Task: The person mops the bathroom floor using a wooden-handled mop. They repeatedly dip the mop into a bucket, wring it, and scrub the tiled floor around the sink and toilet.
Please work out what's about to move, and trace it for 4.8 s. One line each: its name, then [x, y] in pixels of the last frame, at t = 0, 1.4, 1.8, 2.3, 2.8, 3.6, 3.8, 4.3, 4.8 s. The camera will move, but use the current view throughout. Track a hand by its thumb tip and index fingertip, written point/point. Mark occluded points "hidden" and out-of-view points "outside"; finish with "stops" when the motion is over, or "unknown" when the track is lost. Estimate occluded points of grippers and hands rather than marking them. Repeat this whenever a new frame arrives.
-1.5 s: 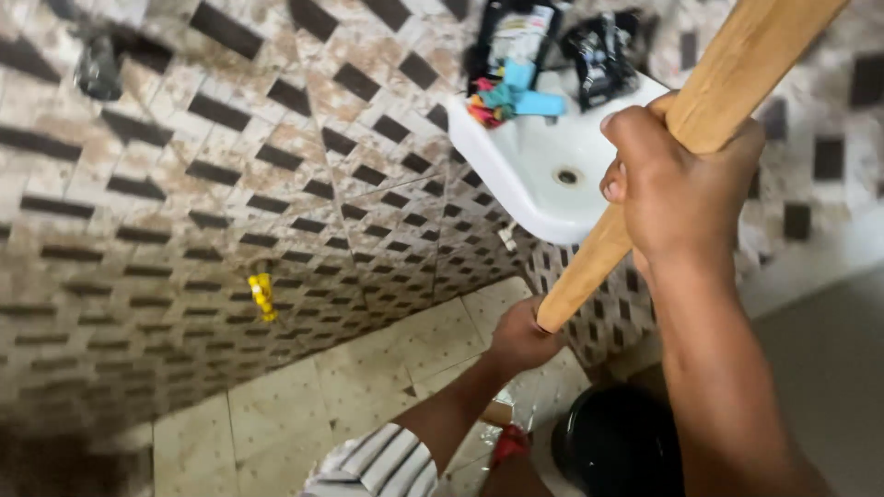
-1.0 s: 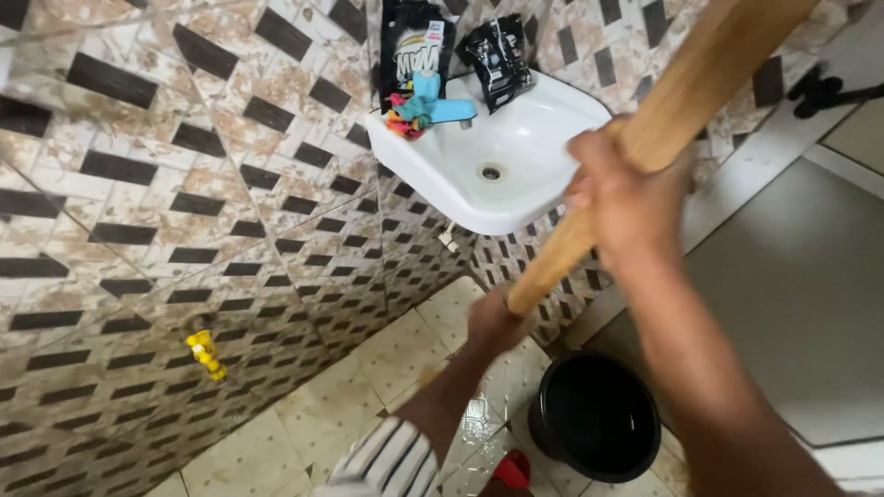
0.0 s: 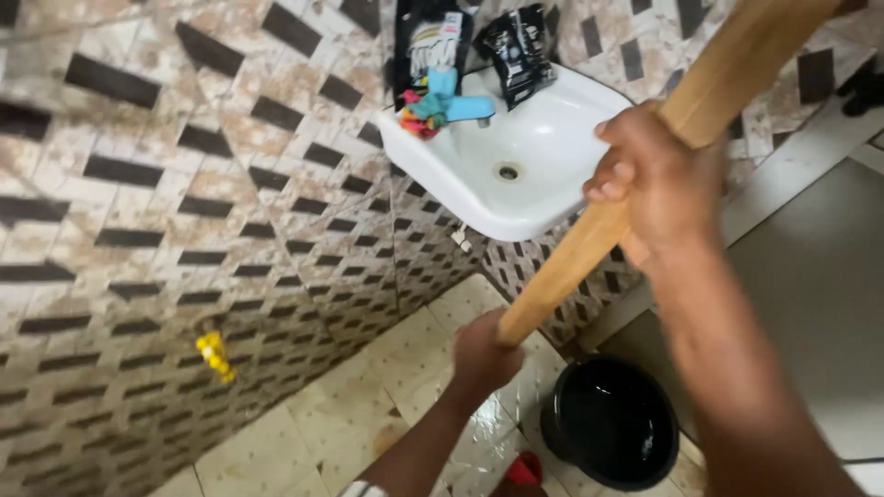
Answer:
long wooden-handled floor brush: [555, 279] [323, 327] [195, 422] [250, 406] [273, 378] [360, 410] [404, 354] outside [420, 477]
left hand: [518, 347]/[513, 326] [349, 358]/[326, 353] [250, 446]/[222, 443] [312, 423]/[296, 419] [313, 409]/[297, 403] [373, 448]/[359, 433] [413, 379]/[407, 363] outside [402, 483]/[400, 462]
right hand: [614, 121]/[625, 135] [257, 267]/[283, 269] [44, 361]/[70, 359] [141, 291]/[145, 308] [213, 285]/[236, 297] [344, 318]/[358, 328] [359, 227]/[386, 245] outside [435, 437]/[451, 459]

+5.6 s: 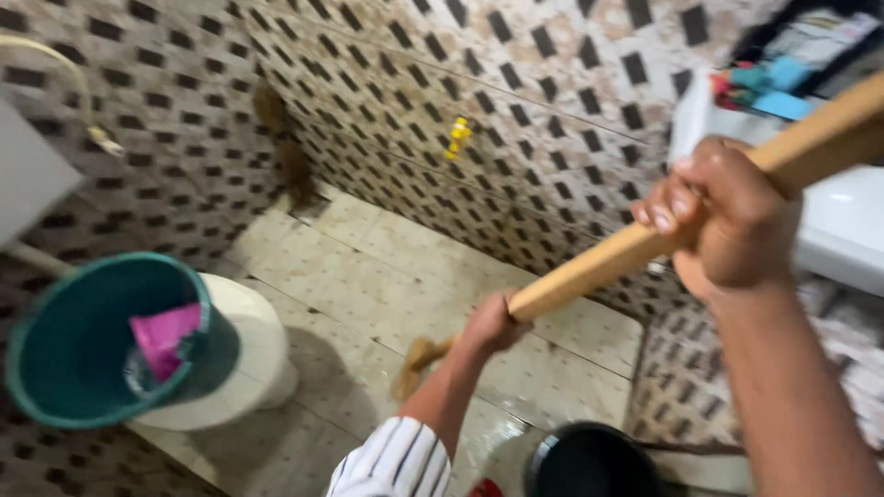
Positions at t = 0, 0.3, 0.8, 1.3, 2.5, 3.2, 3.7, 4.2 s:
long wooden-handled floor brush: [559, 286] [511, 329] [300, 395] [97, 439] outside outside outside outside
left hand: [530, 323]/[525, 307] [475, 360]/[468, 342] [353, 426]/[318, 420] [184, 409]/[140, 416] outside outside outside outside
right hand: [695, 158]/[708, 191] [636, 214]/[640, 222] [188, 299]/[216, 290] outside outside outside outside outside

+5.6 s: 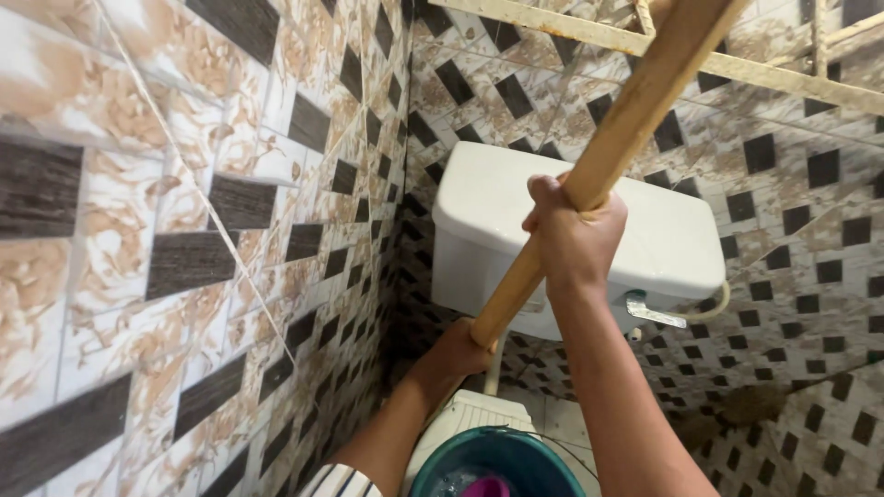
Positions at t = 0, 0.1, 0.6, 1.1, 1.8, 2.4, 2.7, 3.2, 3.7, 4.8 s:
long wooden-handled floor brush: [511, 293] [510, 291] [497, 249] [500, 267] [515, 282] [510, 299] [518, 297] [522, 305] [513, 286] [522, 307]
left hand: [497, 357]/[495, 351] [488, 351]/[493, 346] [487, 287]/[499, 272] [491, 312]/[504, 281] [522, 307]/[518, 287] [521, 313]/[516, 303] [520, 315]/[517, 301] [525, 325]/[524, 302] [516, 323]/[510, 312] [521, 333]/[523, 310]
right hand: [540, 182]/[549, 188] [544, 176]/[552, 175] [520, 128]/[541, 134] [500, 182]/[521, 171] [516, 196]/[526, 234] [525, 217]/[527, 233] [540, 230]/[542, 246] [542, 241]/[545, 254] [532, 188]/[539, 207] [542, 246]/[545, 258]

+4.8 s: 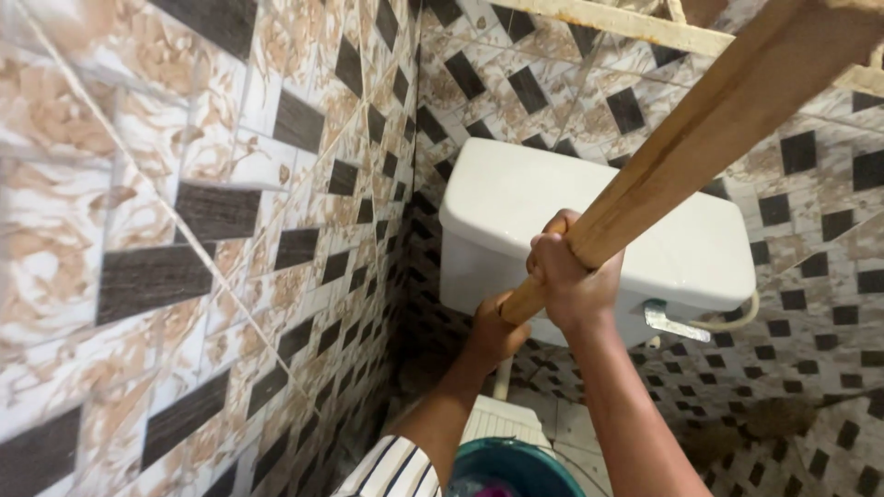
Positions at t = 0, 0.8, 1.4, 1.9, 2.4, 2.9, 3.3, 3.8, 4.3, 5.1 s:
long wooden-handled floor brush: [524, 300] [516, 300] [533, 298] [554, 291] [550, 280] [452, 268] [328, 308] [191, 405] [132, 426] [207, 449]
left hand: [525, 327]/[527, 303] [516, 328]/[522, 302] [530, 326]/[536, 301] [548, 319]/[552, 297] [532, 324]/[540, 304] [465, 303]/[442, 285] [360, 348]/[343, 321] [224, 460]/[248, 448] [177, 440]/[154, 442] outside/[299, 486]
right hand: [543, 235]/[546, 248] [539, 240]/[541, 256] [558, 225]/[566, 239] [589, 224]/[594, 239] [599, 189]/[593, 202] [450, 207]/[456, 181] [262, 273]/[253, 231] [152, 496]/[160, 442] outside/[93, 446] [346, 426]/[357, 382]

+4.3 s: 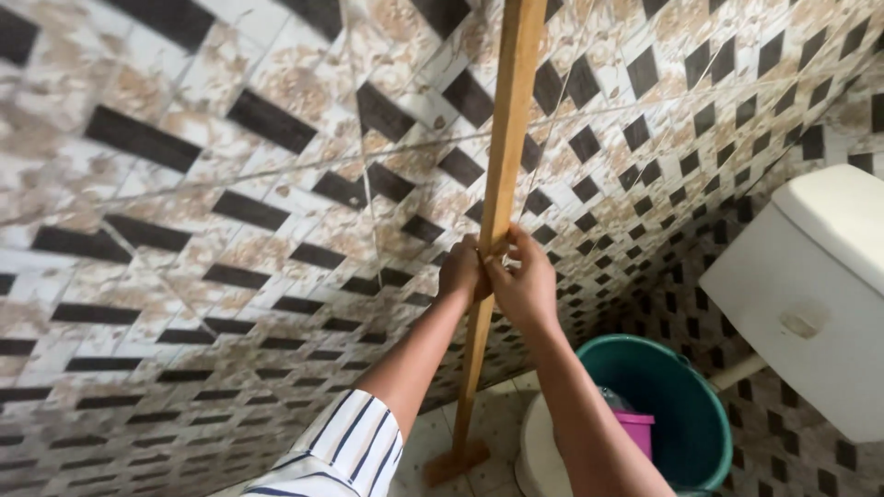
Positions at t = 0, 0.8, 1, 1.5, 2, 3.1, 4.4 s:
long wooden-handled floor brush: [495, 232] [452, 346] stops
pink plastic scoop cup: [633, 435] [633, 435] [633, 435] [611, 469] [617, 449] [696, 383] [718, 339]
left hand: [502, 260]/[482, 253] [595, 342]/[608, 336] [644, 356]/[656, 352] [631, 388]/[639, 378] [625, 385]/[634, 378] [647, 315]/[648, 304] [639, 300]/[638, 291]
right hand: [492, 258]/[507, 223] [619, 333]/[638, 313] [657, 355]/[671, 347] [627, 432]/[646, 434] [613, 407]/[640, 408] [735, 365]/[735, 372] [691, 315]/[700, 331]

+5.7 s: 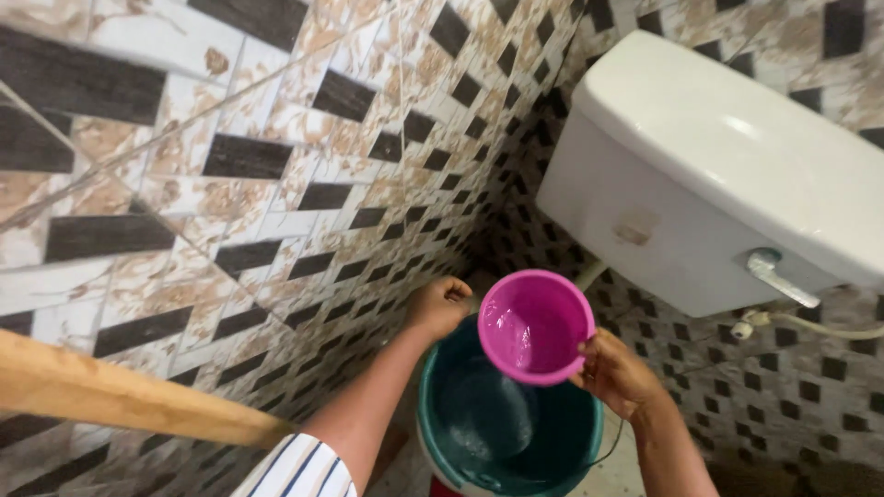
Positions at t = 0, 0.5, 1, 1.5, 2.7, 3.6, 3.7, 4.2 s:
pink plastic scoop cup: [536, 327] [528, 402] [540, 418] [530, 428] [514, 295] [420, 379] [416, 390] [540, 448]
teal plastic bucket: [508, 407] [533, 427] [574, 440] [543, 433] [527, 449] stops
left hand: [470, 303]/[467, 295] [463, 379]/[459, 351] [503, 390]/[520, 356] [477, 375]/[475, 348] [418, 300]/[412, 275] [336, 483]/[349, 456] [335, 452]/[345, 422] [351, 461]/[351, 427]
right hand: [580, 346]/[578, 340] [511, 432]/[512, 423] [509, 449]/[511, 435] [557, 428]/[561, 435] [543, 275]/[550, 285] [355, 402]/[380, 384] [379, 392]/[412, 393] [536, 448]/[532, 447]

